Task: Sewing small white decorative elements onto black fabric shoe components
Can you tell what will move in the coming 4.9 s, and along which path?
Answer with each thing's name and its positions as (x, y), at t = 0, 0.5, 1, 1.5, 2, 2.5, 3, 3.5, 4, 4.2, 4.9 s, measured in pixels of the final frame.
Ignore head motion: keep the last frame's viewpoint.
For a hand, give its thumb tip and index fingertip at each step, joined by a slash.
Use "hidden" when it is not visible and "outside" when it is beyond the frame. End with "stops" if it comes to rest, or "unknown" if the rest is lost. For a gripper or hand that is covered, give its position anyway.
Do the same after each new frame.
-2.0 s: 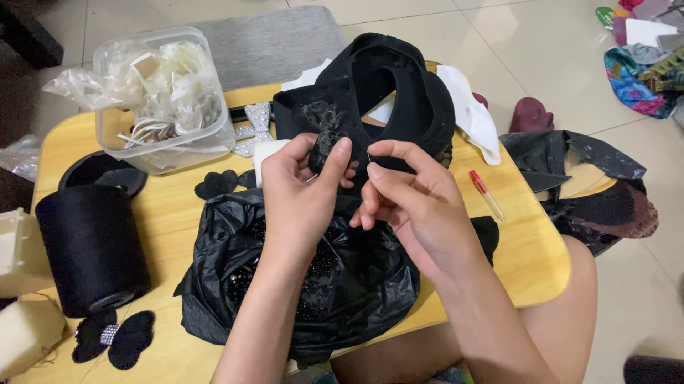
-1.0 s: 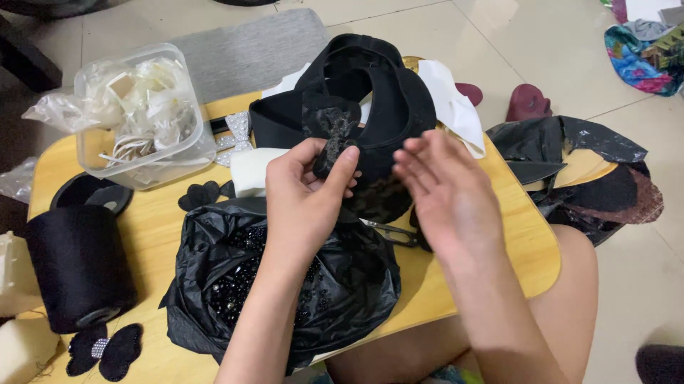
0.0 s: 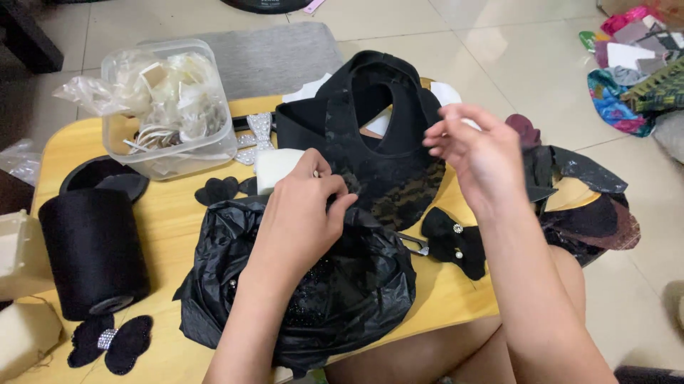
black lace bow: (333, 161) (350, 175) (365, 187) stops
metal thread snips: (413, 244) (413, 244) (412, 232) (411, 222) (382, 202) (371, 198) (369, 200) (371, 200) (413, 216) stops
left hand: (349, 201)/(341, 206) (367, 194)/(357, 197) (359, 175)/(353, 192) (351, 169)/(347, 186) (353, 169)/(347, 188) (354, 171)/(348, 192) (357, 173)/(349, 192) (358, 171)/(351, 190) (350, 168)/(343, 187) (352, 166)/(345, 186) (294, 165)/(283, 180)
right hand: (453, 120)/(446, 110) (494, 162)/(490, 158) (405, 228)/(394, 232) (402, 221)/(398, 220) (385, 201)/(384, 218) (375, 193)/(393, 221) (371, 195)/(398, 222) (369, 197)/(389, 223) (411, 223)/(410, 223) (404, 216)/(401, 213) (366, 188)/(364, 201)

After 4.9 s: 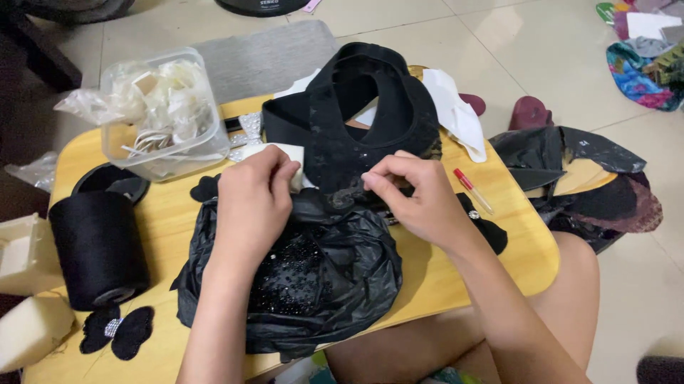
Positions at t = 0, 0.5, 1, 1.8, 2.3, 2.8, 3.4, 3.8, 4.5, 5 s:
sewing needle: (364, 171) (372, 166) (404, 166) (457, 155) (405, 163) (432, 143) (529, 133) (591, 144) (525, 149) (512, 140)
left hand: (298, 162)/(288, 177) (299, 164)/(297, 169) (398, 175)/(401, 175) (391, 164)/(398, 167) (408, 183)/(410, 170) (367, 179)/(374, 179) (378, 162)/(384, 166) (413, 156)/(420, 160) (509, 171)/(511, 167) (458, 161)/(459, 166)
right hand: (367, 180)/(366, 193) (373, 167)/(371, 176) (404, 171)/(401, 181) (457, 154)/(457, 164) (405, 171)/(406, 180) (437, 149)/(439, 149) (532, 135)/(533, 145) (592, 149)/(588, 160) (527, 149)/(523, 165) (512, 146)/(512, 163)

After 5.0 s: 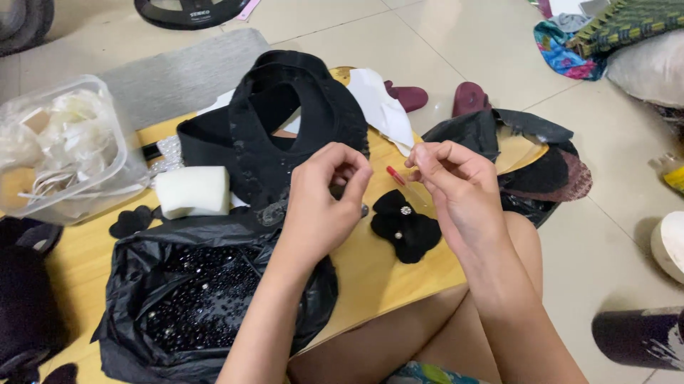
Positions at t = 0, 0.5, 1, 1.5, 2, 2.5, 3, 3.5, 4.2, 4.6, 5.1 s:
sewing needle: (416, 146) (445, 141) (534, 159) (554, 174) (482, 146) (413, 166) (399, 187) (349, 215) hidden hidden hidden
black beaded bow with round rhinestone: hidden hidden hidden hidden hidden hidden hidden hidden (274, 211) (242, 251) (272, 293)
left hand: (366, 173)/(367, 179) (320, 170)/(324, 177) (407, 156)/(399, 163) (435, 157)/(434, 151) (405, 160)/(404, 154) (367, 191)/(371, 192) (299, 221)/(303, 220) (244, 239)/(246, 233) (253, 228)/(254, 211) (225, 251)/(229, 233) (182, 301)/(243, 292)
right hand: (416, 152)/(419, 168) (445, 143)/(447, 158) (540, 160)/(540, 177) (561, 174)/(561, 188) (488, 148)/(489, 160) (410, 176)/(412, 185) (403, 199)/(398, 195) (366, 226)/(359, 227) (384, 239)/(379, 247) (348, 254)/(341, 234) (294, 279)/(294, 274)

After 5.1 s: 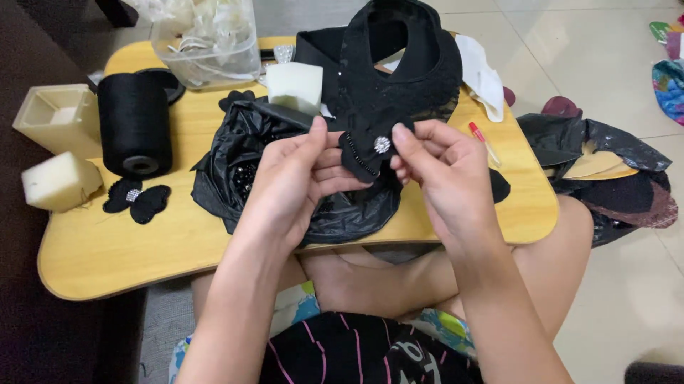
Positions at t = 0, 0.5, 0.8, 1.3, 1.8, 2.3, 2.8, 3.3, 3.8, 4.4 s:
metal thread snips: (415, 149) (415, 149) (415, 149) (415, 149) (415, 149) (404, 150) (401, 106) (383, 150) (382, 146) (399, 136)
black beaded bow with round rhinestone: (379, 145) (391, 138) (387, 136) (382, 165) (374, 164) (331, 160) (338, 167) (343, 161) stops
left hand: (318, 122)/(352, 144) (370, 163)/(370, 174) (358, 150)/(353, 142) (357, 148)/(361, 137) (366, 150)/(370, 142) (336, 137)/(335, 127) (362, 153)/(346, 143) (359, 160)/(357, 149) (362, 160)/(368, 153) (351, 142)/(338, 131)
right hand: (402, 136)/(400, 137) (417, 131)/(410, 134) (408, 141)/(399, 139) (393, 152)/(381, 154) (392, 145)/(365, 166) (400, 161)/(394, 143) (418, 107)/(410, 104) (385, 153)/(382, 162) (390, 142)/(388, 162) (420, 115)/(410, 110)

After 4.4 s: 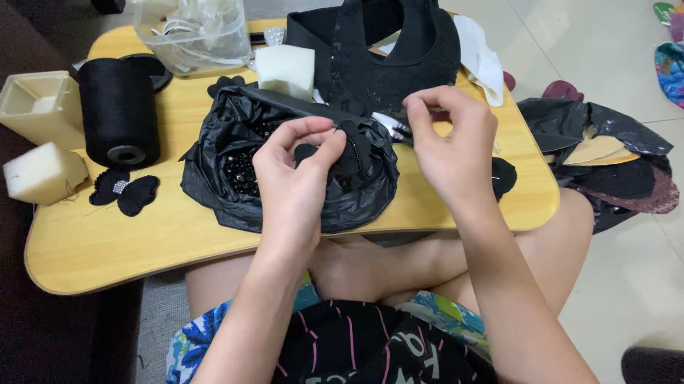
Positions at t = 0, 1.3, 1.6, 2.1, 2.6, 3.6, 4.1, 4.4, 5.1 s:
black beaded bow with round rhinestone: (340, 155) (359, 162) (358, 163) (361, 169) (354, 170) (366, 181) stops
left hand: (343, 134)/(330, 122) (351, 149)/(352, 135) (349, 143)/(354, 142) (351, 149)/(357, 145) (344, 151)/(348, 148) (359, 165)/(359, 162) (354, 169)/(356, 166) (354, 168)/(355, 163) (351, 163)/(351, 160)
right hand: (415, 104)/(405, 99) (376, 152)/(377, 107) (369, 154)/(368, 119) (373, 158)/(358, 138) (364, 159)/(349, 139) (373, 154)/(370, 153) (366, 156)/(365, 157) stops

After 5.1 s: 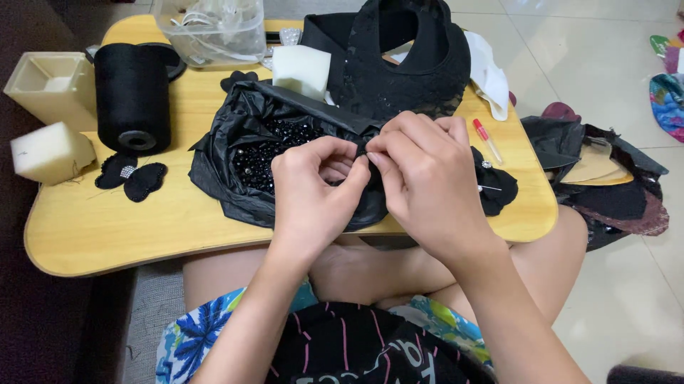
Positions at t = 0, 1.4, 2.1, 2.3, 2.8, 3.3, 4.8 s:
black beaded bow with round rhinestone: (370, 186) (369, 183) (372, 187) (371, 188) (372, 188) (357, 158) (377, 167)
left hand: (358, 163)/(358, 161) (361, 166)/(361, 159) (360, 168)/(361, 161) (362, 165)/(361, 161) (363, 168)/(361, 165) (346, 143)/(348, 133) (370, 145)/(373, 141)
right hand: (377, 154)/(372, 155) (378, 159)/(374, 156) (378, 159)/(377, 159) (377, 155)/(372, 154) (377, 160)/(374, 161) (394, 137)/(380, 128) (395, 151)/(404, 124)

